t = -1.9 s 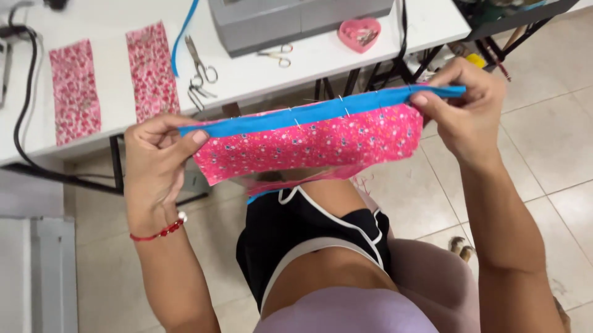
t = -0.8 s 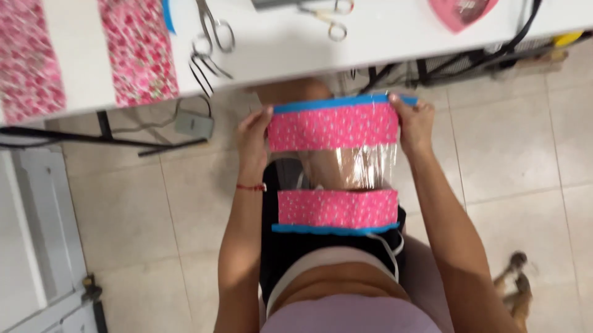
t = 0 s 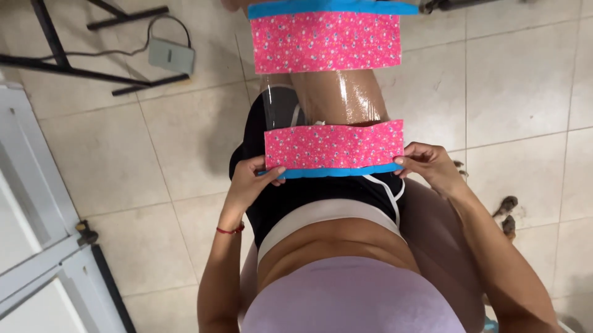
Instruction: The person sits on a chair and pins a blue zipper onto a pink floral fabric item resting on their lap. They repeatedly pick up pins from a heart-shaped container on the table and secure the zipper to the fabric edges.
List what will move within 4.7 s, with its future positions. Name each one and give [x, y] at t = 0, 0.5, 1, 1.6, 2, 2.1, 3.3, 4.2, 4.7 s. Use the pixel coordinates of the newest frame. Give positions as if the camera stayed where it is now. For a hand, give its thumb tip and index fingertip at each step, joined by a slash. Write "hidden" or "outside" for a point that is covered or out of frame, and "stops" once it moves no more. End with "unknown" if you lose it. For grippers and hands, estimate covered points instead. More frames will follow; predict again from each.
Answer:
pink floral fabric piece with clear panel and blue zipper: [331, 95] [330, 95] [339, 88] [341, 101] [372, 101] [434, 113] [320, 88] [322, 82] [326, 81]
left hand: [285, 168]/[283, 169] [282, 170]/[283, 169] [359, 148]/[360, 106] [435, 88]/[387, 92] outside outside/[304, 16] [291, 107]/[293, 109] [303, 89]/[300, 87] [303, 105]/[301, 105]
right hand: [396, 161]/[397, 161] [406, 150]/[399, 155] [405, 159]/[408, 154] [317, 181]/[327, 139] [465, 125]/[476, 107] [570, 103]/outside [305, 101]/[304, 96] [312, 67]/[313, 68] [313, 65]/[313, 67]

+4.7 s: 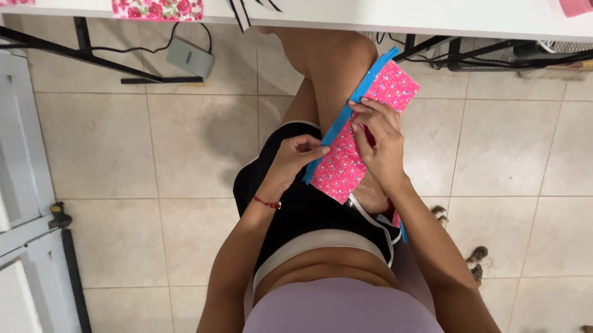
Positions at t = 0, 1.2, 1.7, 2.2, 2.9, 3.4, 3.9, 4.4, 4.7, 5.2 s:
left hand: [330, 150]/[327, 147] [329, 148]/[327, 142] [329, 150]/[323, 139] [324, 147]/[318, 145] [329, 148]/[322, 144] [330, 148]/[322, 147] [329, 146]/[326, 144] [329, 146]/[325, 144] [329, 145]/[323, 143] [329, 143]/[320, 133]
right hand: [352, 122]/[352, 123] [357, 182]/[358, 178] [343, 182]/[343, 180] [342, 183]/[343, 180] [344, 183]/[345, 181] [344, 184]/[345, 182] [343, 183]/[344, 183] [341, 185]/[343, 183] [342, 185]/[342, 185] [352, 182]/[351, 180]

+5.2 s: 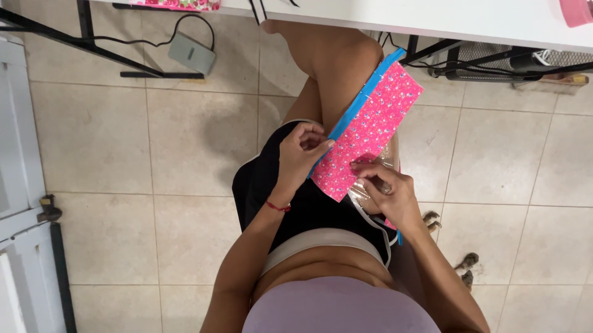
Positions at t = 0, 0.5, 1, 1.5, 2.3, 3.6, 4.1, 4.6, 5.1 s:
left hand: [333, 141]/[323, 131] [338, 145]/[333, 138] [338, 146]/[334, 138] [332, 148]/[327, 141] [331, 150]/[327, 140] [331, 152]/[331, 145] [337, 153]/[336, 147] [334, 151]/[332, 144] [325, 153]/[325, 143]
right hand: [355, 180]/[355, 178] [353, 184]/[353, 181] [368, 175]/[367, 172] [342, 152]/[341, 148] [341, 153]/[339, 149] [341, 154]/[338, 148] stops

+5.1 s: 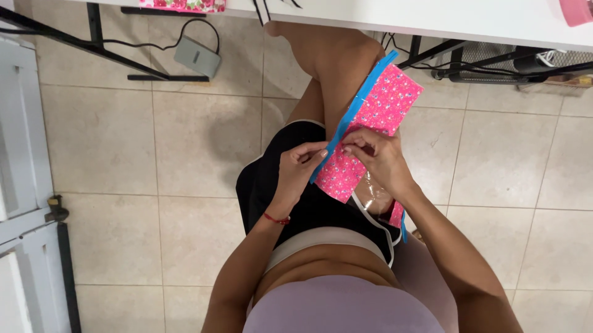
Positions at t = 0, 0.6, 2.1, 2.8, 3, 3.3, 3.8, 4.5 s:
left hand: [328, 152]/[328, 142] [324, 161]/[325, 161] [315, 185]/[316, 181] [318, 165]/[316, 162] [321, 166]/[316, 164] [322, 171]/[317, 170] [324, 170]/[313, 163] [325, 167]/[322, 161]
right hand: [342, 149]/[341, 142] [326, 169]/[328, 165] [318, 190]/[321, 188] [361, 195]/[362, 191] [341, 194]/[343, 189] [344, 192]/[346, 188] [342, 193]/[344, 189] outside/[514, 0]

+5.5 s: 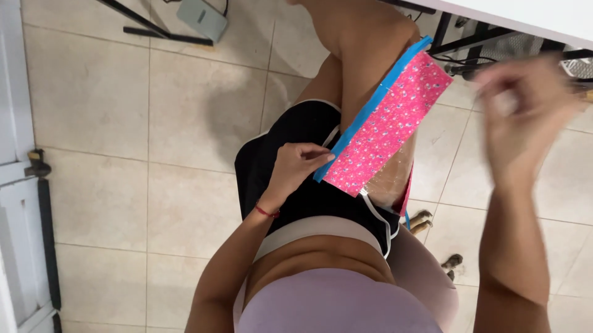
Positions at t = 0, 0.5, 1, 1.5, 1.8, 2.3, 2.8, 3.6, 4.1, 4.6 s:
right hand: [494, 87]/[480, 84] [366, 161]/[367, 159] [340, 228]/[332, 227] [352, 195]/[341, 194] [347, 165]/[339, 162] [352, 167]/[344, 163] [351, 156]/[346, 153] stops

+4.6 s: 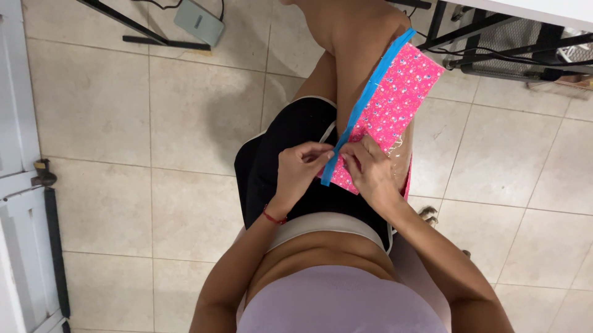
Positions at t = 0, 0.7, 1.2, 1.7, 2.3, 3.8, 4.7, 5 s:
pink floral fabric piece with clear panel and blue zipper: [383, 116] [382, 116] [394, 127] [384, 112] [382, 114] [387, 117] [391, 109] [392, 109]
left hand: [332, 151]/[333, 148] [338, 155]/[339, 151] [380, 122]/[384, 116] [353, 132]/[347, 122] [345, 130]/[342, 124] [339, 136]/[340, 131] stops
right hand: [344, 152]/[342, 151] [348, 154]/[344, 152] [388, 129]/[395, 112] [364, 118]/[381, 86] [361, 118]/[378, 87] outside/[539, 0] [358, 136]/[351, 133] [355, 142]/[352, 138]

